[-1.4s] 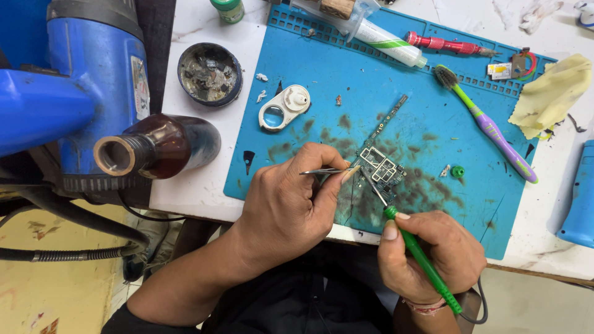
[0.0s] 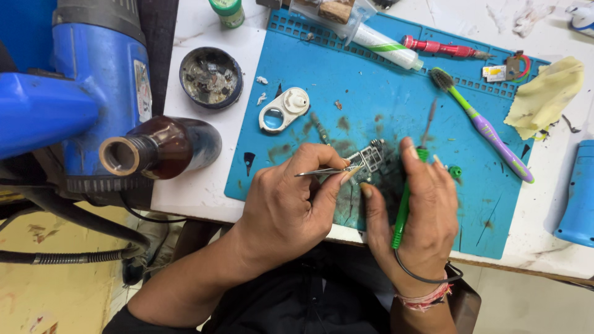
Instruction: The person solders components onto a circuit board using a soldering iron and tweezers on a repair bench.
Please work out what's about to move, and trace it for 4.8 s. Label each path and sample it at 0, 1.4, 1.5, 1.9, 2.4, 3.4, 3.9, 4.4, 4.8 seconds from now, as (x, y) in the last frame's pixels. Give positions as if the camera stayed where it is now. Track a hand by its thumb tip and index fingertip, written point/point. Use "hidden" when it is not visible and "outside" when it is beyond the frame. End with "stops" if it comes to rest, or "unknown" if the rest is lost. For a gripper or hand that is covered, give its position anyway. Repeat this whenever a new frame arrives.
green soldering iron: (410, 184) (416, 249) (414, 250) stops
right hand: (369, 188)/(409, 151) (400, 226)/(413, 222) (399, 226)/(413, 224) (397, 225)/(411, 222) (396, 226)/(407, 223) stops

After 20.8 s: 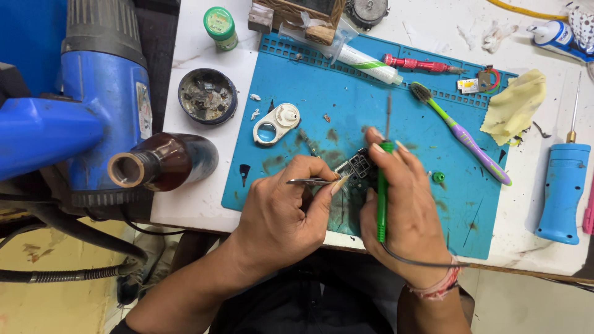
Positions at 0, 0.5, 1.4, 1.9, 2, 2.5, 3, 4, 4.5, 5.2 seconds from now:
green soldering iron: (382, 181) (399, 198) (401, 235) (396, 235) (399, 234) (398, 235) (398, 235) (396, 195) (396, 215) (412, 229)
right hand: (374, 192)/(376, 148) (364, 197)/(389, 166) (384, 214)/(396, 209) (381, 214)/(390, 211) (384, 212)/(394, 208) (381, 215)/(392, 212) (381, 215)/(391, 212) (381, 196)/(397, 162) (365, 213)/(392, 187) (395, 207)/(408, 203)

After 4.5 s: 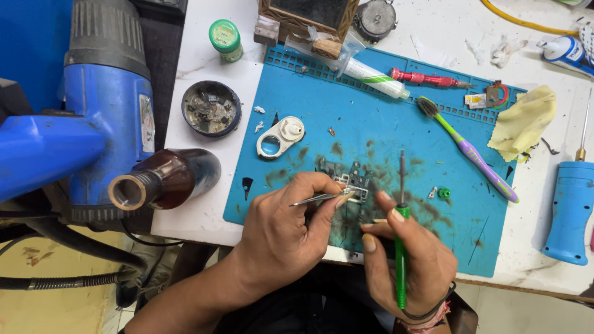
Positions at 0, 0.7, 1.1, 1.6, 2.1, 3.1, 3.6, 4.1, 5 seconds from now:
green soldering iron: (401, 237) (417, 248) (414, 247) (414, 247) (413, 248) (415, 244) (414, 246) (419, 238) (412, 248)
right hand: (369, 232)/(398, 209) (399, 225)/(413, 221) (396, 224)/(409, 220) (396, 224)/(409, 221) (396, 227)/(407, 223) (400, 222)/(411, 218) (398, 222)/(408, 218) (401, 219)/(413, 215) (395, 223)/(407, 220)

